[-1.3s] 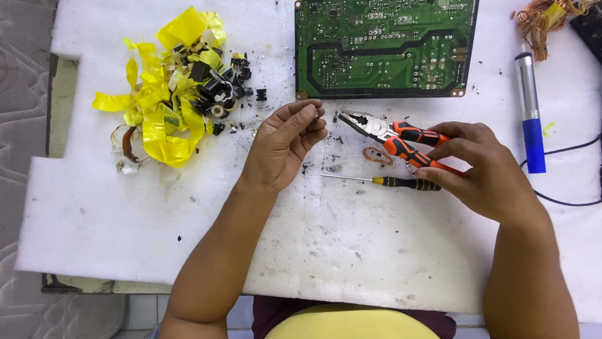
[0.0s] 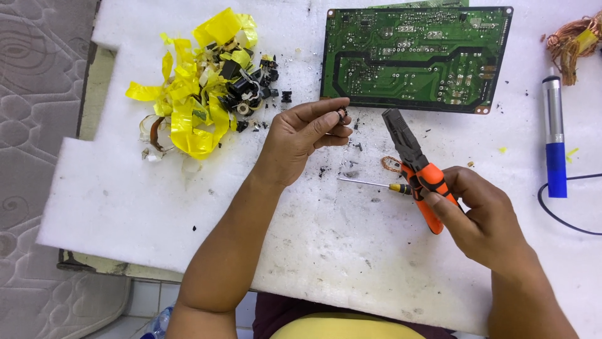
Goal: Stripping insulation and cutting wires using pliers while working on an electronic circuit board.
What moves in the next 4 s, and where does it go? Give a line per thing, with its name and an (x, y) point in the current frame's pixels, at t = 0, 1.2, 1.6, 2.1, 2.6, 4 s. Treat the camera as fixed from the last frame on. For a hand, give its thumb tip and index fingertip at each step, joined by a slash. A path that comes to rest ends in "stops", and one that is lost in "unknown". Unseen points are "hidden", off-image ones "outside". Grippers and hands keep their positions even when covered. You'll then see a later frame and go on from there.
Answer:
orange and black pliers: (423, 176) (411, 188) (406, 188) (410, 187) (412, 196) (396, 193)
small black electronic component: (342, 114) (360, 127) (353, 138) (358, 138) (366, 136) (355, 128)
left hand: (334, 120)/(345, 101) (352, 138)/(362, 117) (348, 145)/(357, 123) (354, 146)/(360, 126) (359, 145)/(361, 134) (347, 130)/(359, 122)
right hand: (434, 196)/(434, 198) (424, 207)/(406, 189) (415, 215)/(410, 197) (419, 214)/(414, 196) (426, 214)/(406, 205) (412, 207)/(389, 200)

